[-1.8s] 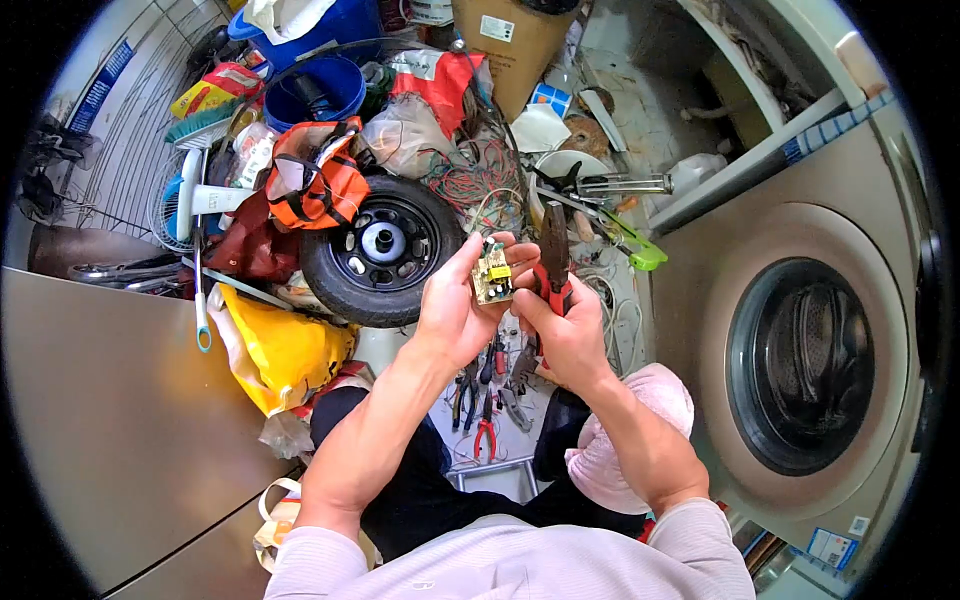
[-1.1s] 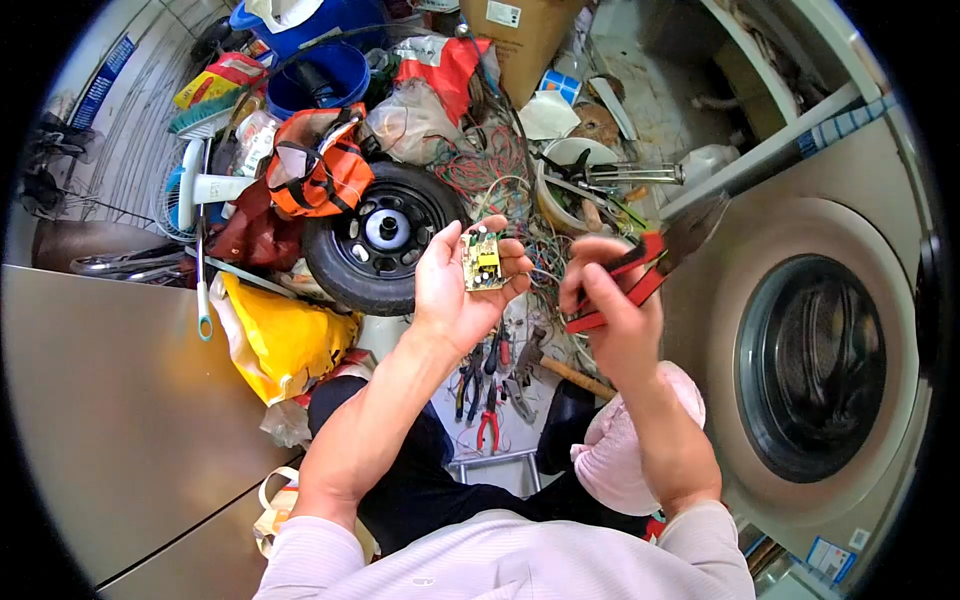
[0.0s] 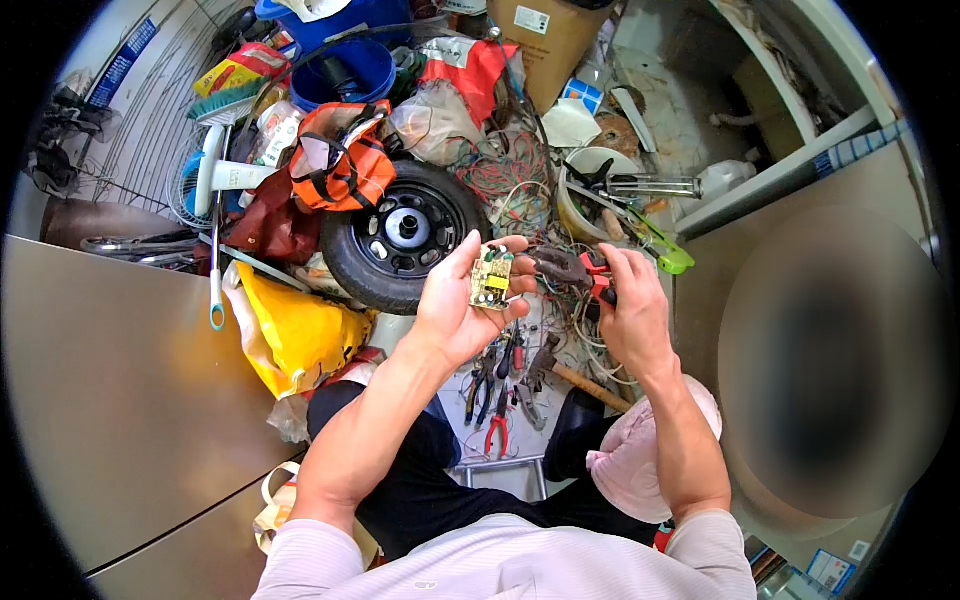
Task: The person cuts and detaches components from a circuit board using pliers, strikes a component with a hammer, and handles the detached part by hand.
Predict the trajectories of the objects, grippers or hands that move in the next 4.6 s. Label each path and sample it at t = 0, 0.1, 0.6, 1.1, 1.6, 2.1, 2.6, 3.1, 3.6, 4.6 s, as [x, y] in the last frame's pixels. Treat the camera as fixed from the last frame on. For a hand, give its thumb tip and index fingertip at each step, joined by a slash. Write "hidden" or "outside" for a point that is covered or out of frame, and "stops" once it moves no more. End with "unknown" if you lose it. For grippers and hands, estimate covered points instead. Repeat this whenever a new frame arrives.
small circuit board with yellow transformer: [492, 279] [490, 280] [485, 291] [483, 284] [478, 278] [493, 292] [502, 297] [478, 300] [467, 311] [471, 301]
large pliers with red and black handles: [586, 273] [585, 273] [590, 275] [586, 274] [586, 273] [585, 271] [571, 278] [552, 295] [548, 314] [543, 321]
left hand: [471, 233]/[521, 240] [470, 232]/[520, 240] [471, 236]/[520, 249] [463, 239]/[503, 247] [451, 235]/[494, 240] [471, 236]/[519, 255] [484, 244]/[521, 261] [471, 242]/[500, 269] [473, 249]/[496, 246] [461, 242]/[499, 259]

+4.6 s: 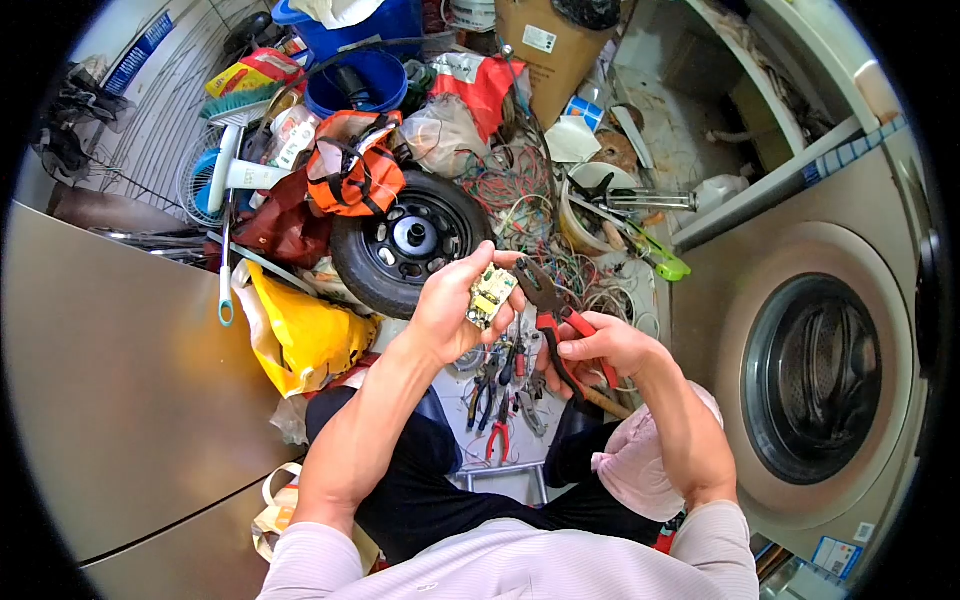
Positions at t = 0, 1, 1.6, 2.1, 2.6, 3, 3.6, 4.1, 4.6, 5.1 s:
small circuit board with yellow transformer: [489, 297] [483, 291] [505, 304] [500, 304] [506, 294] [513, 281] [510, 270] [508, 263] [533, 266] [532, 283]
large pliers with red and black handles: [555, 316] [567, 304] [570, 297] [563, 299] [570, 309] [580, 321] [578, 331] [582, 311] [581, 295] [581, 286]
left hand: [482, 241]/[515, 258] [474, 242]/[506, 263] [509, 252]/[533, 275] [501, 248]/[526, 274] [509, 247]/[531, 275] [503, 234]/[539, 253] [488, 221]/[529, 233] [487, 226]/[524, 223] [510, 227]/[534, 232] [510, 228]/[522, 250]
right hand: [559, 351]/[545, 366] [578, 319]/[576, 294] [601, 310]/[598, 292] [598, 307]/[599, 303] [595, 332]/[598, 321] [575, 351]/[574, 357] [575, 364]/[558, 363] [569, 347]/[556, 342] [560, 325]/[553, 315] [564, 311]/[558, 309]

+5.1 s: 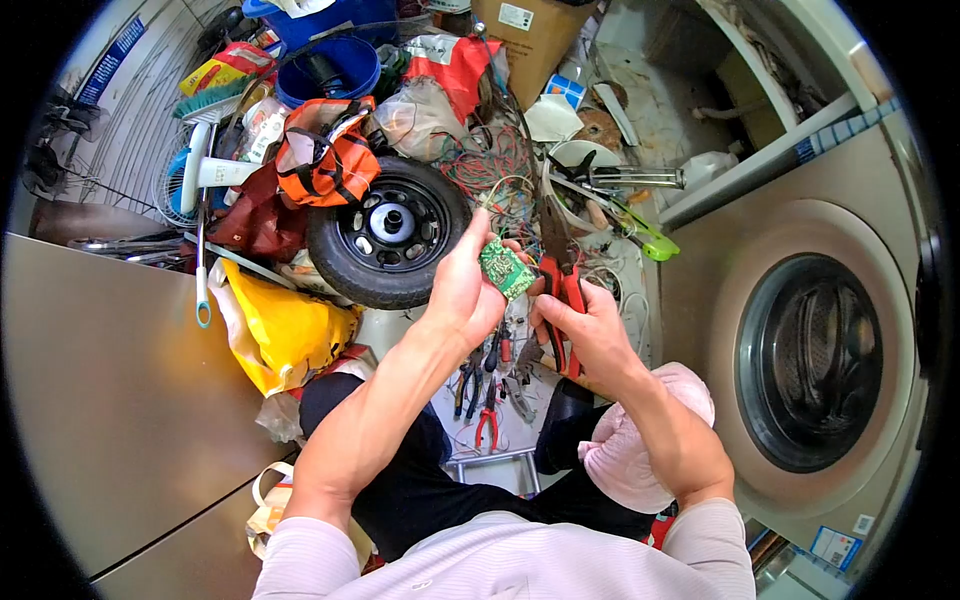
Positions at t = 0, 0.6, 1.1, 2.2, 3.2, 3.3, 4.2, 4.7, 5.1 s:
small circuit board with yellow transformer: [507, 268] [514, 273] hidden [471, 258] [461, 262] [457, 260] [458, 253] stops
large pliers with red and black handles: [559, 270] [565, 262] [537, 278] [546, 297] [539, 308] [537, 306] [523, 300] [535, 297] [538, 297]
left hand: [481, 210]/[495, 234] [473, 216]/[516, 238] [492, 231]/[509, 241] [469, 211]/[487, 210] [432, 198]/[479, 211] [429, 195]/[475, 209] [448, 193]/[468, 217] [423, 182]/[459, 200] [422, 184]/[456, 205]
right hand: [542, 297]/[536, 295] [535, 287]/[537, 288] [541, 292]/[540, 261] [565, 326]/[561, 293] [557, 329]/[557, 311] [552, 324]/[553, 307] [543, 320]/[548, 311] stops

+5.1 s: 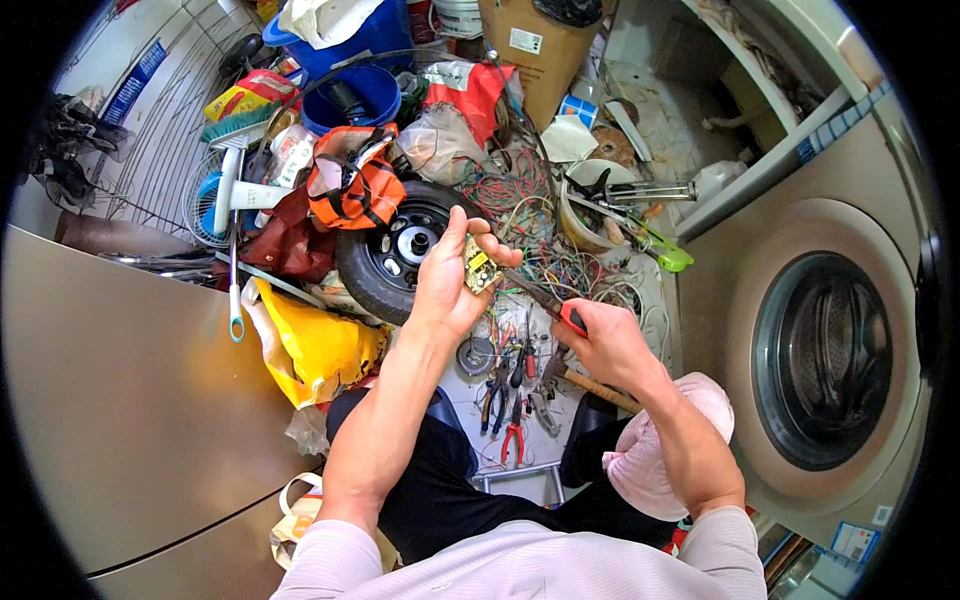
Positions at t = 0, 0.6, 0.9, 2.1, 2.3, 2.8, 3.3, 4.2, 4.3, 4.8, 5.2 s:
small circuit board with yellow transformer: [480, 265] [485, 263] [487, 259] [491, 240] [492, 241] [512, 247] [506, 258] [489, 264] [487, 265] [484, 269] [484, 274]
large pliers with red and black handles: [558, 309] [555, 313] [554, 310] [551, 278] [548, 276] [563, 280] [558, 293] [557, 300] [552, 301] [548, 305] [556, 299]
left hand: [449, 207]/[480, 225] [452, 214]/[485, 226] [447, 210]/[484, 220] [450, 204]/[486, 203] [454, 206]/[485, 205] [486, 210]/[517, 213] [486, 202]/[511, 219] [510, 217]/[509, 238] [491, 208]/[502, 233] [471, 209]/[498, 230] [468, 212]/[498, 229]
right hand: [559, 328]/[569, 320] [559, 335]/[564, 325] [560, 337]/[565, 327] [568, 296]/[571, 283] [563, 295]/[568, 282] [583, 303]/[586, 293] [574, 315]/[575, 303] [579, 322]/[576, 306] [579, 321]/[577, 306] [580, 327]/[574, 304] [584, 314]/[584, 289]

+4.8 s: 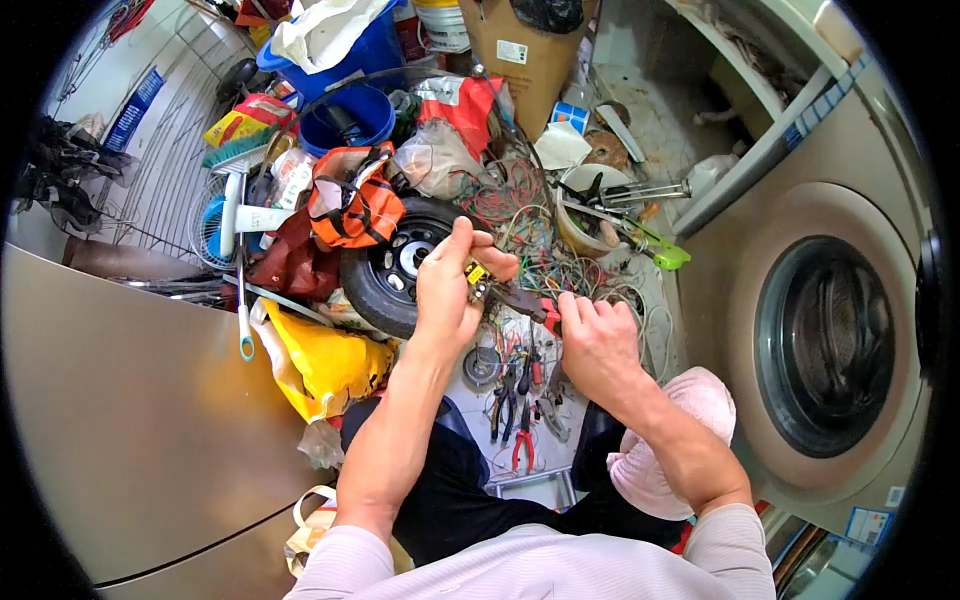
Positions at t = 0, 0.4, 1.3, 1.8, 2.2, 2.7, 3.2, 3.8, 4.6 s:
small circuit board with yellow transformer: [477, 279] [478, 284] [466, 304] [469, 305] [490, 307] [477, 307] [460, 287] [445, 277] [448, 266]
large pliers with red and black handles: [543, 310] [550, 304] [544, 335] [539, 324] [541, 321] [539, 333] [536, 328] [527, 310] [532, 301]
left hand: [461, 223]/[488, 241] [460, 225]/[489, 239] [446, 246]/[490, 272] [464, 245]/[499, 270] [498, 257]/[512, 278] [467, 250]/[499, 272] [415, 232]/[457, 244] [396, 232]/[433, 242] [406, 228]/[436, 238]
right hand: [576, 330]/[568, 308] [578, 316]/[576, 292] [552, 350]/[554, 338] [561, 337]/[555, 321] [567, 330]/[568, 313] [562, 347]/[560, 332] [526, 347]/[534, 339] [535, 331]/[534, 308] [558, 318]/[550, 295]

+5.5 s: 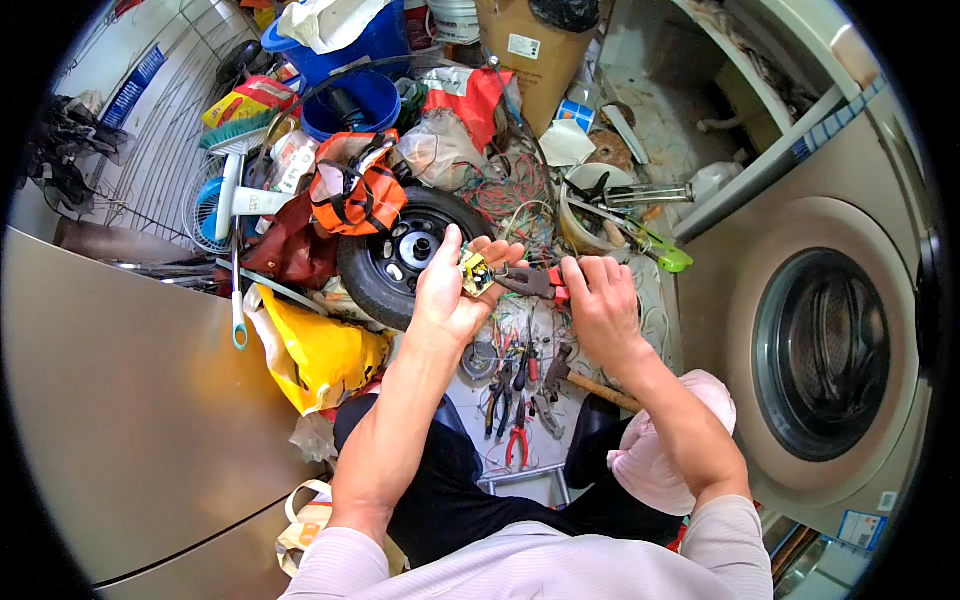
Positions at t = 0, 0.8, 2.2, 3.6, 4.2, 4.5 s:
small circuit board with yellow transformer: [475, 273] [481, 290] [392, 249] [473, 307] [465, 342] hidden
large pliers with red and black handles: [550, 283] [546, 310] [556, 315] [549, 327] [572, 329] [566, 352]
left hand: [447, 227]/[480, 241] [470, 229]/[494, 256] [355, 206]/[379, 225] [502, 305]/[505, 287] [485, 340]/[483, 331] [460, 367]/[456, 363]
right hand: [574, 288]/[570, 260] [567, 317]/[566, 309] [545, 334]/[551, 315] [546, 350]/[553, 346] [592, 344]/[595, 337] [596, 360]/[595, 353]

